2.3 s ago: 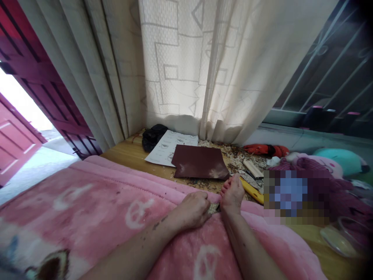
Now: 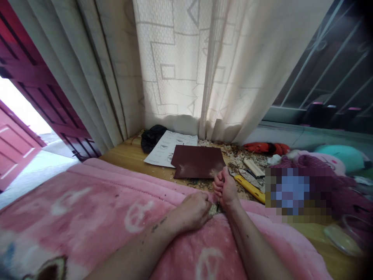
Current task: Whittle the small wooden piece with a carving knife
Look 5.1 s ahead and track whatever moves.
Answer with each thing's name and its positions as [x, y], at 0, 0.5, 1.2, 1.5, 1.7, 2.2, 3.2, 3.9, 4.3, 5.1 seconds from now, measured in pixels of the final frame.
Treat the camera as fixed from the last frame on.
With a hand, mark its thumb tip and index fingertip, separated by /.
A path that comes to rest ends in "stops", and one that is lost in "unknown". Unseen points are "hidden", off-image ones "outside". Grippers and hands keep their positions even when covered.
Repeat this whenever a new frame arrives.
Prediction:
small carving knife: [218, 205] [219, 206] [221, 202] [222, 203] [221, 205] [218, 207] [224, 203] [225, 198] [222, 198] [221, 201]
right hand: [227, 167]/[223, 179] [225, 167]/[221, 180] [236, 169]/[230, 180] [239, 170]/[231, 181] [239, 172]/[231, 182] [228, 167]/[223, 181] [231, 167]/[227, 180] [242, 167]/[235, 178] [238, 168]/[230, 178] [235, 168]/[227, 178]

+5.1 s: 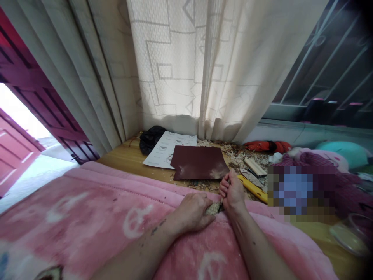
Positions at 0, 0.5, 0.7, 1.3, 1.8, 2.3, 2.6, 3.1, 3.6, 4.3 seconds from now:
right hand: [235, 168]/[228, 179] [238, 168]/[231, 178] [241, 168]/[232, 178] [240, 168]/[231, 178] [234, 169]/[228, 182] [227, 172]/[223, 188] [232, 171]/[226, 185] [238, 170]/[230, 182] [232, 168]/[228, 181] [240, 169]/[234, 182]

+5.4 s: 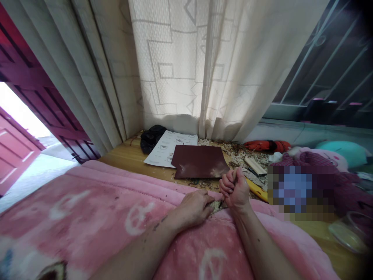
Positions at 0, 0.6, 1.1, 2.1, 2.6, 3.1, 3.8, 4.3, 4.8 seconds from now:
right hand: [240, 167]/[233, 181] [240, 167]/[233, 182] [237, 169]/[231, 184] [232, 166]/[228, 179] [242, 167]/[234, 179] [241, 167]/[233, 180] [235, 165]/[229, 179] stops

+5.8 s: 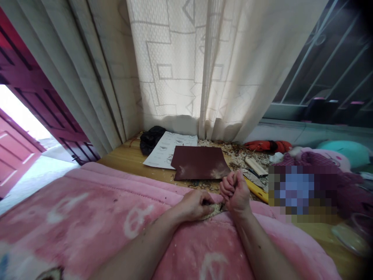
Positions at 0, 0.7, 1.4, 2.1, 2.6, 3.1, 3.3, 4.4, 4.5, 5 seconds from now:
right hand: [240, 170]/[234, 185] [246, 171]/[237, 185] [241, 172]/[232, 184] [234, 167]/[226, 180] [230, 167]/[226, 180] [241, 167]/[234, 180] [240, 166]/[233, 180] [244, 168]/[236, 181] [244, 168]/[236, 181] [241, 167]/[233, 181]

